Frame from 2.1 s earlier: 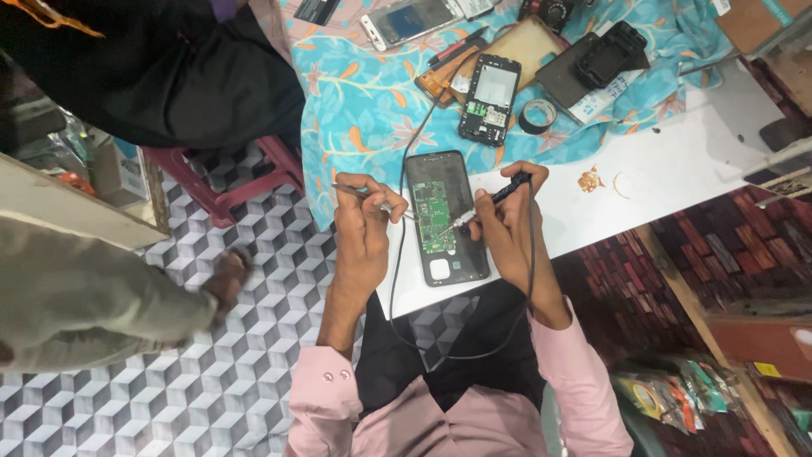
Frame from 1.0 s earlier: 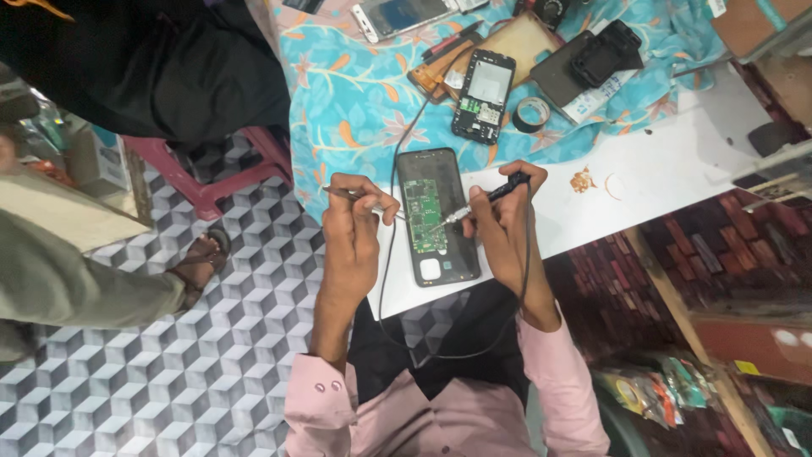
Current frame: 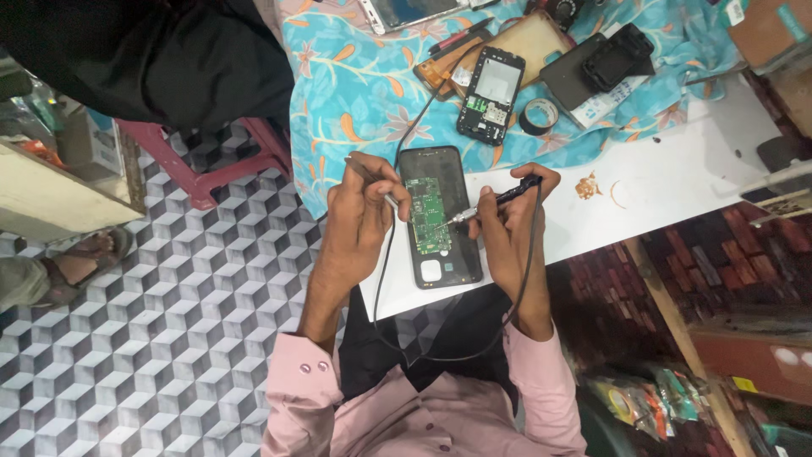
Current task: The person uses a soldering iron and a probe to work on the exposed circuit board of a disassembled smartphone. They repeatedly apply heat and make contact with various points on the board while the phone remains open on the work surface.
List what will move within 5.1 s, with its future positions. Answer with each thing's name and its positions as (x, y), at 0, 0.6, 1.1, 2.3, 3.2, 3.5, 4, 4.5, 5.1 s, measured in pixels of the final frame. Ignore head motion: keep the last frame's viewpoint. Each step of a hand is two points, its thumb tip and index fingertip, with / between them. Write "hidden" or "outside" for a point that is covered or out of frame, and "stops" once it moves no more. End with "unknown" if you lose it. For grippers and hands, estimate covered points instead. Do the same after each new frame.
thin metal probe: (378, 187) (375, 195) (375, 196) (374, 208) (370, 206) stops
left hand: (383, 175)/(391, 178) (381, 184)/(388, 188) (385, 193)/(389, 198) (380, 199)/(387, 206) (378, 197)/(383, 207) stops

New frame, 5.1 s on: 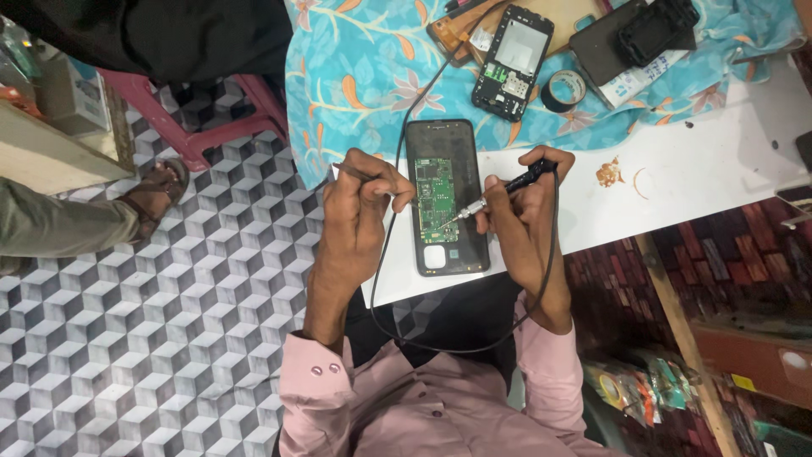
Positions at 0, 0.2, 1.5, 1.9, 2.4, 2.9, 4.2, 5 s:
right hand: (492, 180)/(522, 162) (492, 179)/(523, 161) (493, 179)/(524, 164) (491, 175)/(523, 160) (472, 190)/(510, 172) (477, 196)/(519, 178) (482, 195)/(521, 177) (496, 195)/(531, 179)

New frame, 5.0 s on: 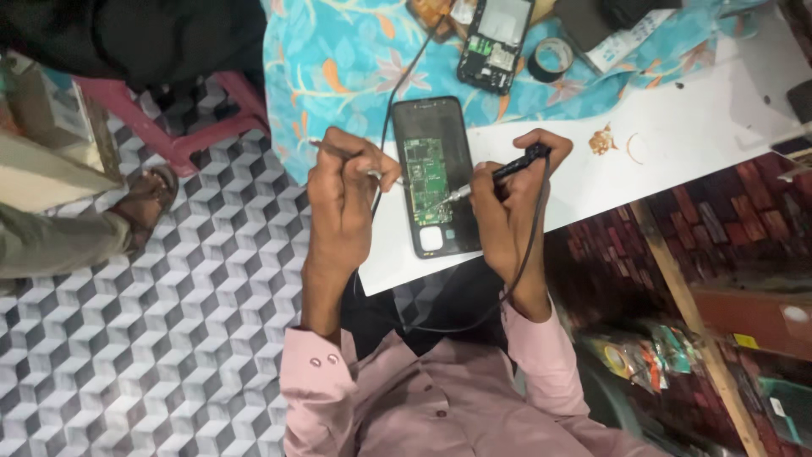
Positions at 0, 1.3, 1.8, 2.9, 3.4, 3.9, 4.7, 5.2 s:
black corded soldering iron: (490, 176) (494, 170) (496, 167) (496, 167) (497, 165) (498, 159) (493, 161) (489, 162)
right hand: (482, 163)/(516, 144) (483, 158)/(521, 139) (485, 155)/(524, 138) (484, 154)/(516, 137) (486, 152)/(522, 138) (487, 145)/(530, 135) (480, 148)/(506, 145) (479, 151)/(493, 151)

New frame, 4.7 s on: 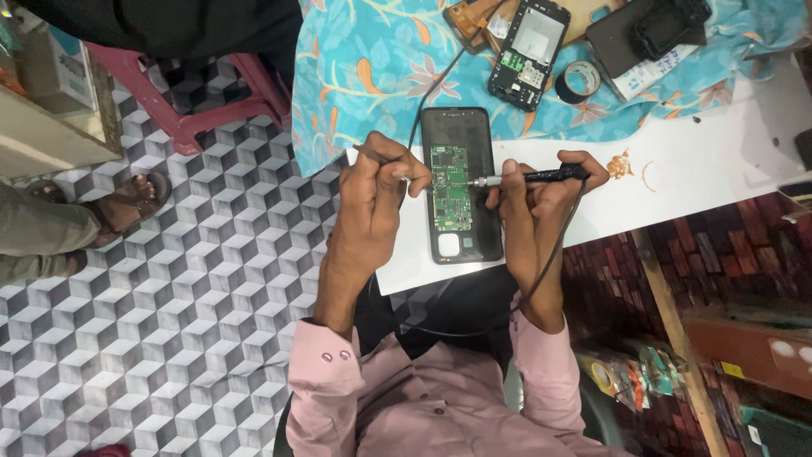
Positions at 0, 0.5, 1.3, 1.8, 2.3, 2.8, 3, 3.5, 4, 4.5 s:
right hand: (511, 164)/(535, 163) (510, 167)/(523, 168) (506, 169)/(552, 161) (505, 169)/(550, 164) (506, 169)/(548, 164) (506, 177)/(550, 164) (503, 168)/(552, 159) (507, 170)/(533, 170) (504, 170)/(551, 159) (507, 170)/(552, 162)

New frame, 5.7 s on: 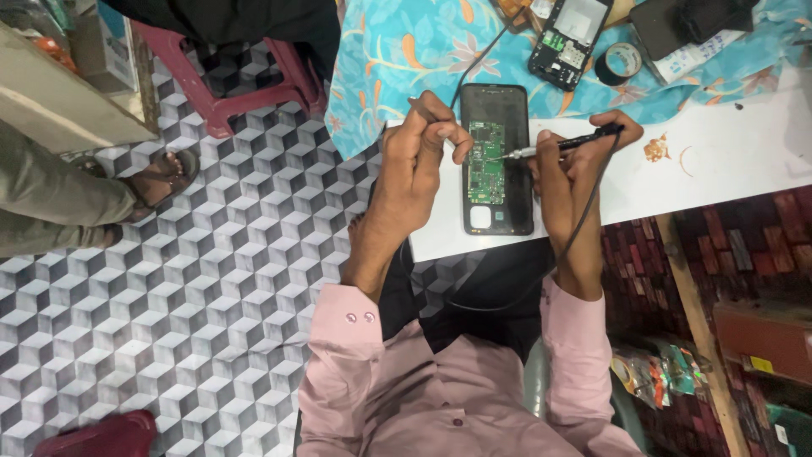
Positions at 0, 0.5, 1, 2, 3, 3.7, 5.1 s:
left hand: (443, 117)/(449, 136) (441, 114)/(449, 136) (444, 113)/(448, 133) (442, 121)/(444, 140) (462, 109)/(462, 128) (449, 118)/(450, 132) (448, 117)/(447, 132)
right hand: (545, 138)/(589, 122) (541, 137)/(583, 131) (543, 129)/(590, 116) (540, 132)/(584, 123) (540, 141)/(575, 135) (558, 140)/(594, 131) (541, 136)/(583, 123)

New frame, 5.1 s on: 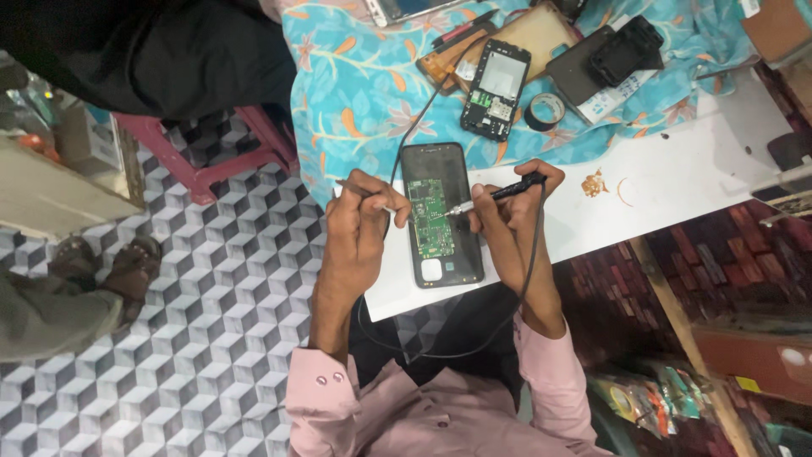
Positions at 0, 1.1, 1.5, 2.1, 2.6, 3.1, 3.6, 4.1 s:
black corded soldering iron: (492, 196) (489, 195) (488, 195) (487, 195) (494, 187) (506, 182) (497, 191) (508, 195)
thin metal probe: (372, 199) (368, 199) (369, 197) (369, 198) hidden hidden hidden (371, 252)
left hand: (380, 190)/(383, 202) (378, 188)/(381, 200) (375, 188)/(379, 200) (378, 189)/(381, 201) (438, 324)/(452, 302) (514, 439)/(528, 382) outside/(540, 389) (395, 257)/(415, 252)
right hand: (478, 191)/(515, 175) (471, 189)/(507, 174) (475, 188)/(514, 171) (473, 189)/(511, 172) (480, 181)/(515, 163) (493, 176)/(532, 159) (483, 186)/(521, 165) (496, 186)/(532, 172)

